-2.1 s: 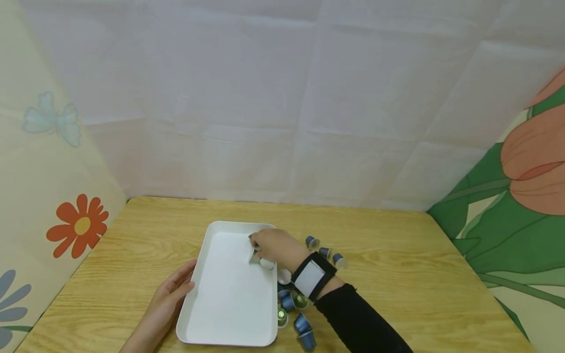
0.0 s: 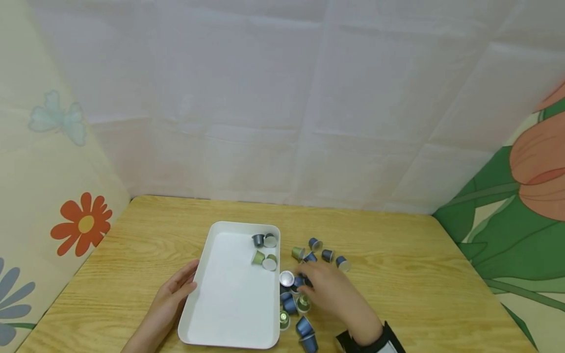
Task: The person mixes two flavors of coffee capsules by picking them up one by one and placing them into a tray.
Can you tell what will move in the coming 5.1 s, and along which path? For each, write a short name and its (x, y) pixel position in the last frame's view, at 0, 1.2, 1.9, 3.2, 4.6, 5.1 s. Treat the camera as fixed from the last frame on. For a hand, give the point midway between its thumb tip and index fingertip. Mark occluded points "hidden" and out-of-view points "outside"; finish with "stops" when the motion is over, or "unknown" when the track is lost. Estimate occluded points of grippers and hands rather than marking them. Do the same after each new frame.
green coffee capsule: (303, 303) (302, 301) (302, 301) (299, 277) (272, 243) (270, 245)
right hand: (307, 282) (313, 305) (314, 307) (304, 281) (283, 246) (280, 248)

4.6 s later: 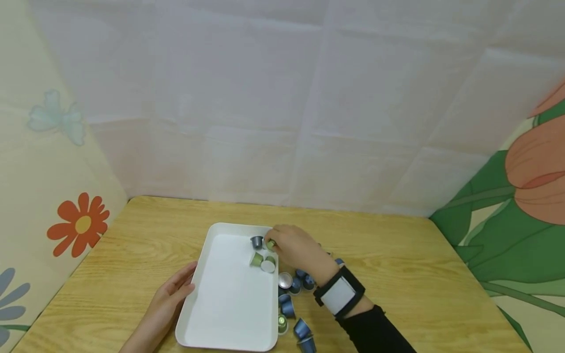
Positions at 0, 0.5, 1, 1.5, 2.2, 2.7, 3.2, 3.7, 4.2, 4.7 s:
right hand: (281, 247) (279, 249) (279, 249) (275, 249) (276, 249) (278, 252) (288, 266) (298, 289) (305, 306) (305, 322)

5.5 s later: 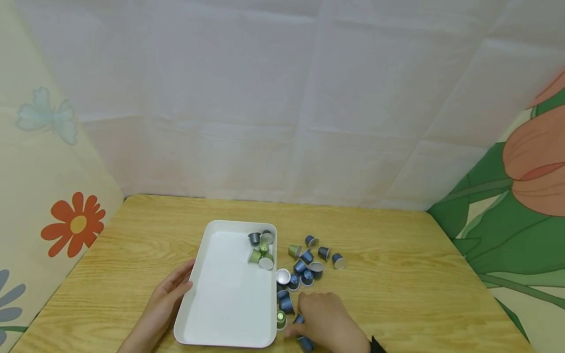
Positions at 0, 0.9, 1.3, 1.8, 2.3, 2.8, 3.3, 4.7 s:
blue coffee capsule: (299, 321) (301, 318) (306, 309) (304, 286) (298, 266) (288, 258) (275, 265) (264, 279)
right hand: (306, 328) (311, 321) (315, 316) (310, 288) (302, 268) (293, 261) (282, 270) (276, 285)

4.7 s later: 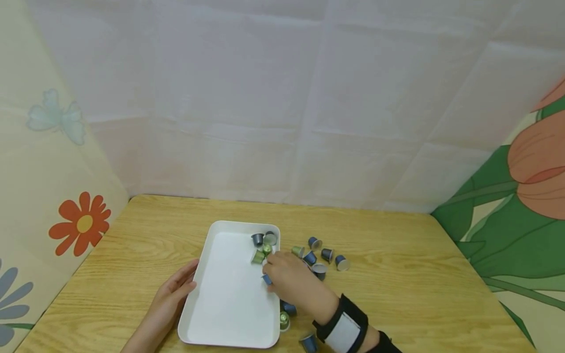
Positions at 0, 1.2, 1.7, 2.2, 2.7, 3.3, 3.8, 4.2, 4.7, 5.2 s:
blue coffee capsule: (309, 343) (309, 343) (309, 343) (309, 343) (309, 343) (309, 343) (312, 345) (312, 348) outside outside
right hand: (279, 286) (280, 284) (289, 292) (302, 309) (313, 330) (318, 345) (324, 351) outside outside outside

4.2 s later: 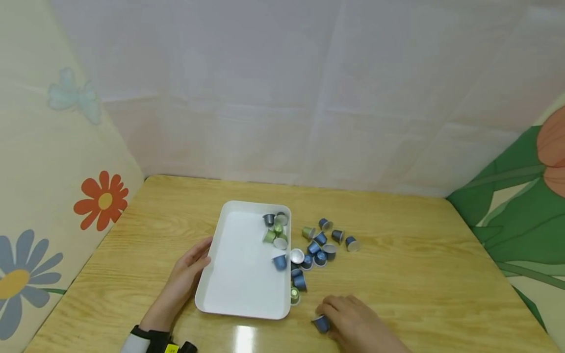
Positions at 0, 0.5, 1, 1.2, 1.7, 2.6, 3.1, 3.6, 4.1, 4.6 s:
blue coffee capsule: (321, 324) (321, 329) (321, 331) (321, 329) (313, 307) (281, 264) (273, 251) (269, 247) (268, 251) (262, 253)
right hand: (333, 330) (325, 335) (323, 339) (321, 336) (318, 308) (288, 269) (282, 255) (278, 250) stops

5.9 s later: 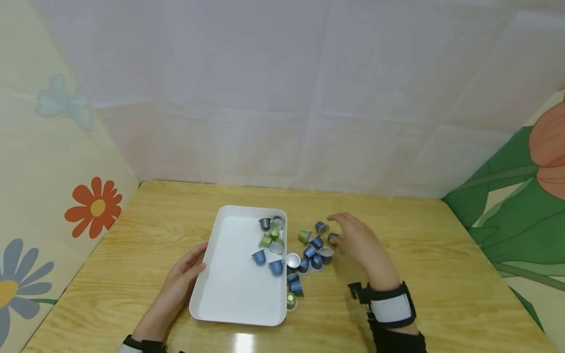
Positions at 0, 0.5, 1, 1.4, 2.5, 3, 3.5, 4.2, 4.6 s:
dark blue coffee capsule: hidden (346, 243) (343, 244) (340, 242) (341, 236) (325, 239) hidden hidden hidden
right hand: (342, 229) (351, 240) (349, 244) (349, 246) (348, 236) (336, 237) (305, 253) (279, 287) (281, 295)

